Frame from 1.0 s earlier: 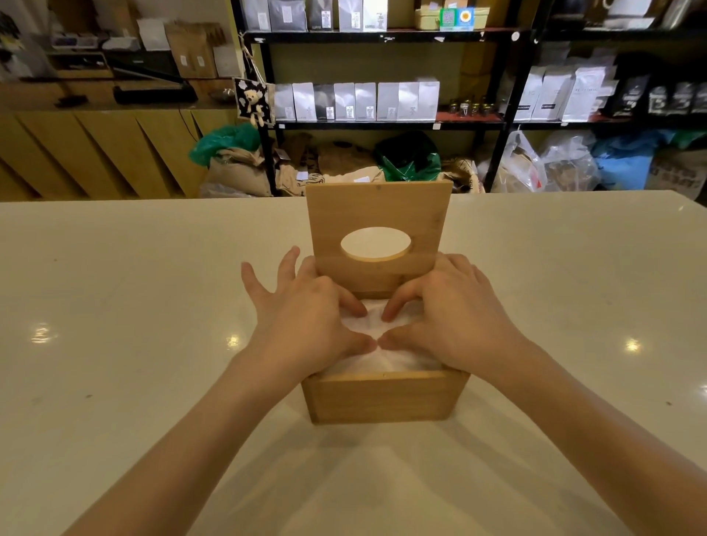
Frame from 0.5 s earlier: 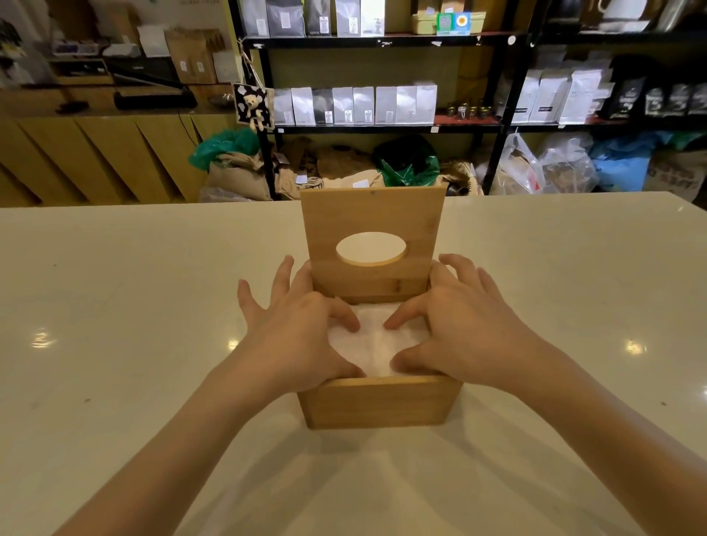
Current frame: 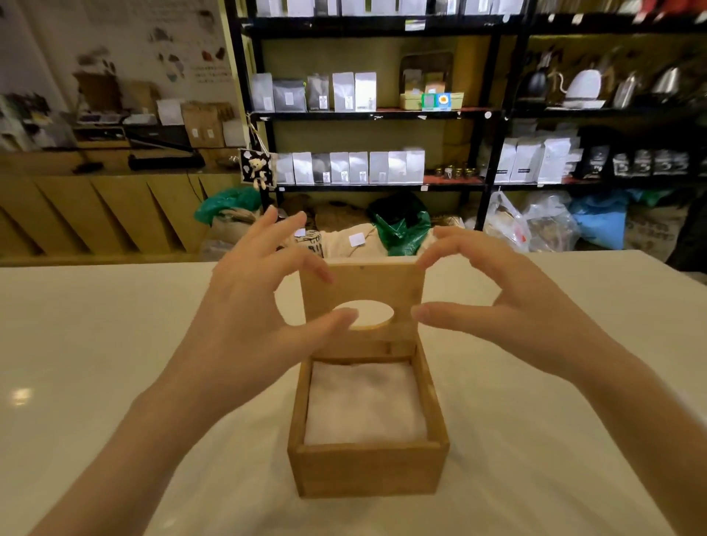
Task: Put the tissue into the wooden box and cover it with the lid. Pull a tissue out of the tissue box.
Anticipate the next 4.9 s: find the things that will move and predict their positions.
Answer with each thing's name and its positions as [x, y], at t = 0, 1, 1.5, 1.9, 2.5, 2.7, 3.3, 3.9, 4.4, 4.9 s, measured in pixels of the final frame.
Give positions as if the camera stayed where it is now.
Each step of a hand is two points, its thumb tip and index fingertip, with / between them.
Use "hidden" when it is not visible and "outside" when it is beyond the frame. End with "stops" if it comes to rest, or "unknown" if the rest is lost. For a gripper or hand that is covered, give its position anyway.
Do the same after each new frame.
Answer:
wooden lid with oval hole: [362, 311] [367, 374] [364, 385] stops
white tissue: [363, 401] [363, 401] [363, 401] [363, 401] [360, 395] [358, 393] [355, 387] [360, 349] [353, 346] [367, 345]
left hand: [380, 315]/[350, 278] [357, 474]/[350, 373] [352, 487]/[358, 409] [336, 390]/[352, 389] [359, 422]/[332, 316] [359, 422]/[331, 321] [362, 426]/[341, 320] [378, 395]/[385, 355] [368, 378]/[364, 306] [338, 337]/[339, 285]
right hand: [409, 311]/[408, 265] [407, 466]/[403, 360] [410, 482]/[398, 398] [393, 382]/[380, 377] [340, 393]/[340, 402] [338, 389]/[340, 403] [341, 368]/[334, 368] [360, 392]/[345, 282] [368, 371]/[371, 352] [402, 346]/[394, 329]

